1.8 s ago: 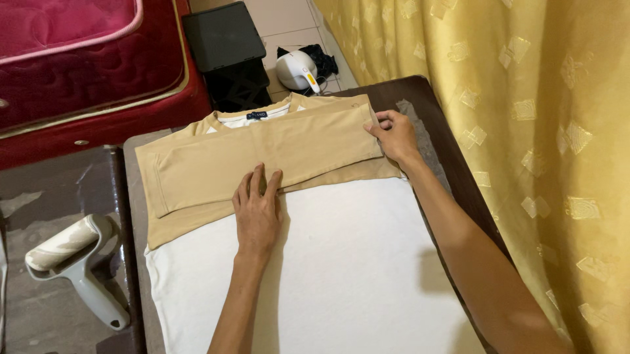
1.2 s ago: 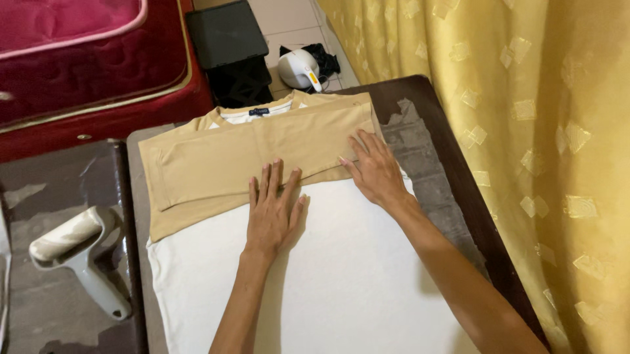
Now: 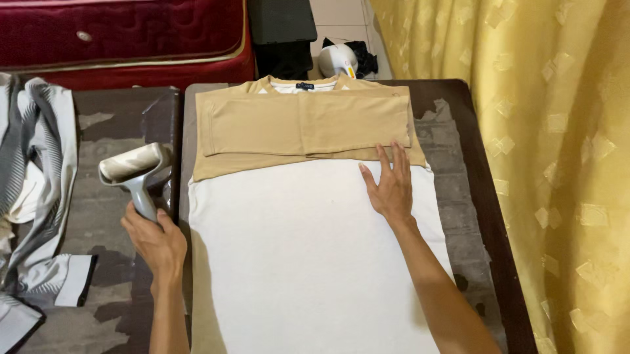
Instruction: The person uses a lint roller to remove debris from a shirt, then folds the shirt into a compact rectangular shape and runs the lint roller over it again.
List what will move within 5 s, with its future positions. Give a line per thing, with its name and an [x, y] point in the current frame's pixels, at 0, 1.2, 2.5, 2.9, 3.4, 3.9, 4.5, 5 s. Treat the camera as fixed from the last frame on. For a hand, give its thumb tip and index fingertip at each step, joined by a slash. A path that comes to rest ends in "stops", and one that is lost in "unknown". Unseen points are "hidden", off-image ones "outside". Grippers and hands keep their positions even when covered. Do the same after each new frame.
gray-handled lint roller: [136, 180] [311, 142] [315, 98] [315, 108] [311, 138] [313, 153] [317, 120] [319, 99]
left hand: [162, 211]/[131, 202] [314, 177]/[302, 143] [316, 133]/[306, 101] [316, 147]/[306, 110] [312, 177]/[303, 143] [313, 192]/[304, 158] [318, 157]/[310, 120] [317, 140]/[311, 101]
right hand: [362, 168]/[380, 145] [361, 171]/[380, 147] [327, 187]/[328, 155] [343, 170]/[353, 148] [343, 171]/[353, 148] [343, 172]/[352, 148] [343, 171]/[351, 149] [348, 171]/[358, 148]

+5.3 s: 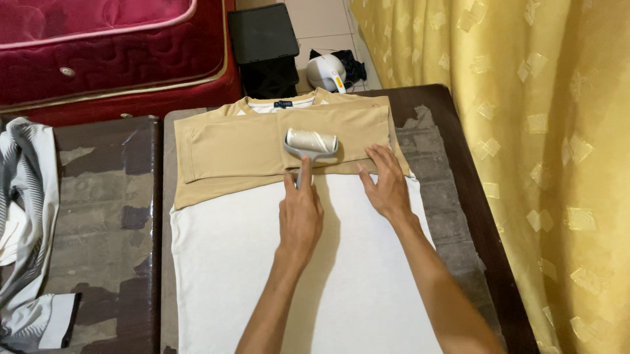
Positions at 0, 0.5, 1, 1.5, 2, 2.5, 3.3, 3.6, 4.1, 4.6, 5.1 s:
gray-handled lint roller: [309, 154] [314, 146] [318, 113] [333, 151] [340, 122] [336, 121] [345, 122] [353, 107] [357, 103] [360, 124] [375, 101]
left hand: [311, 189]/[302, 155] [313, 189]/[308, 147] [320, 147]/[313, 110] [333, 188]/[328, 152] [340, 160]/[335, 120] [337, 162]/[330, 124] [337, 158]/[338, 125] [338, 141]/[345, 108] [341, 139]/[347, 104] [343, 157]/[351, 125] [359, 129]/[366, 98]
right hand: [361, 168]/[369, 149] [359, 173]/[367, 152] [357, 171]/[373, 149] [360, 168]/[375, 148] [363, 168]/[373, 149] [360, 167]/[376, 142] [376, 135]/[382, 112] [384, 141]/[401, 119] [384, 157]/[395, 134] [387, 158]/[397, 140] [391, 155]/[407, 138]

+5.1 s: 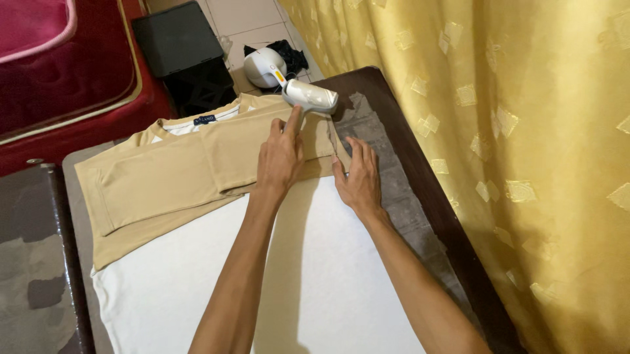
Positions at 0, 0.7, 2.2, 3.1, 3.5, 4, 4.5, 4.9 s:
gray-handled lint roller: [306, 106] [280, 155] [287, 162] [270, 166] [232, 200] [204, 234] [98, 302] [81, 327]
left hand: [296, 139]/[295, 105] [265, 182]/[267, 156] [267, 186]/[264, 161] [257, 196]/[247, 171] [218, 232]/[208, 206] [190, 273]/[176, 247] [109, 342]/[77, 330] outside
right hand: [336, 159]/[349, 138] [336, 158]/[350, 138] [344, 157]/[353, 135] [324, 174]/[317, 155] [324, 174]/[318, 157] [321, 177]/[320, 154] [312, 210]/[327, 178] [314, 270]/[328, 235]

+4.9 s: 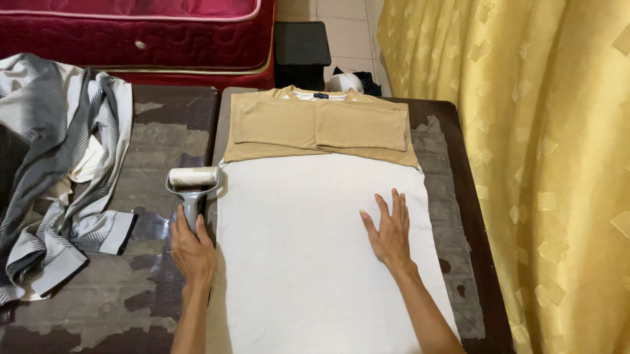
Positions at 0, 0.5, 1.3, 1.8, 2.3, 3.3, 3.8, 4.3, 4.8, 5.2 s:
tan and white long-sleeve shirt: [323, 205] [323, 205] [323, 205] [323, 205] [323, 205] [323, 205] [323, 205] [323, 205] [326, 184] [331, 189]
gray-handled lint roller: [192, 194] [175, 188] [182, 185] stops
left hand: [199, 217]/[178, 206] [183, 213]/[162, 203] [261, 262]/[241, 237] [280, 269]/[261, 242] [278, 266]/[259, 239] [236, 226]/[213, 208] [225, 210]/[210, 199] [224, 208]/[213, 199] [224, 207]/[213, 197] [221, 208]/[219, 203]
right hand: [362, 214]/[378, 195] [365, 235]/[383, 212] [370, 235]/[387, 215] [379, 236]/[397, 218] [387, 238]/[407, 221] [296, 172]/[307, 158] [246, 139]/[249, 127] [224, 114]/[234, 101] [236, 111]/[240, 108] [258, 107]/[258, 106]

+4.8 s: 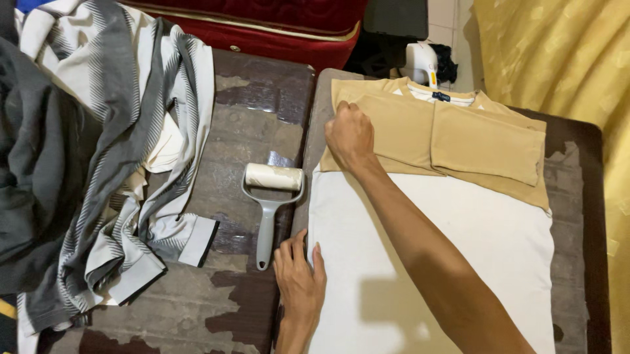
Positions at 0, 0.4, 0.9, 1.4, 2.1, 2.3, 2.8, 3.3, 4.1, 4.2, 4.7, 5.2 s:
tan and white long-sleeve shirt: [429, 228] [434, 235] [444, 239] [446, 245] [443, 248] [439, 249] [437, 249] [441, 252] [454, 262] [457, 262] [457, 261] [458, 254]
left hand: [316, 247]/[303, 231] [317, 253]/[314, 244] [352, 266]/[352, 244] [391, 274]/[390, 250] [408, 286]/[404, 258] [405, 291]/[403, 260] [406, 294]/[410, 262] [407, 308]/[408, 269] outside/[360, 338] outside/[358, 350] outside outside
right hand: [337, 121]/[341, 116] [364, 119]/[361, 116] [401, 131]/[393, 125] [422, 135]/[420, 129] [431, 140]/[430, 135] [421, 141]/[428, 137] [418, 141]/[428, 137] [437, 164]/[448, 155] [416, 282]/[424, 273] [412, 285]/[423, 276] [419, 282]/[419, 271] [410, 326]/[417, 323]

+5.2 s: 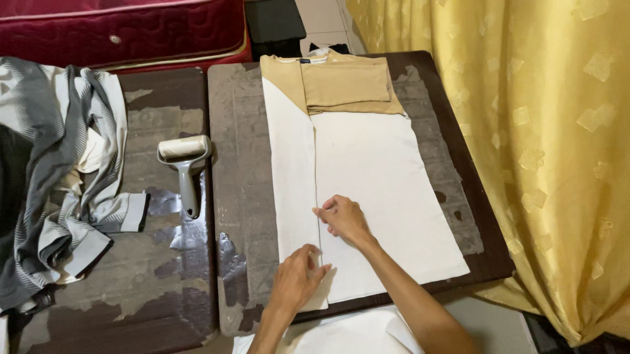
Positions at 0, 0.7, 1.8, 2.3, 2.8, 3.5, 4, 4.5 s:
tan and white long-sleeve shirt: [346, 159] [348, 153] [345, 146] [345, 155] [345, 155] [343, 145] [342, 139] [344, 146]
left hand: [329, 267]/[315, 255] [325, 274]/[323, 275] [304, 279]/[292, 278] [290, 221]/[274, 222] [267, 135]/[255, 136] [274, 90]/[269, 72] [274, 89]/[267, 74] [264, 62]/[260, 68]
right hand: [315, 210]/[325, 213] [316, 199]/[321, 203] [329, 226]/[337, 227] [328, 169]/[338, 171] [316, 99]/[319, 101] [295, 77]/[299, 75] [290, 83]/[293, 76] [296, 76]/[303, 71]

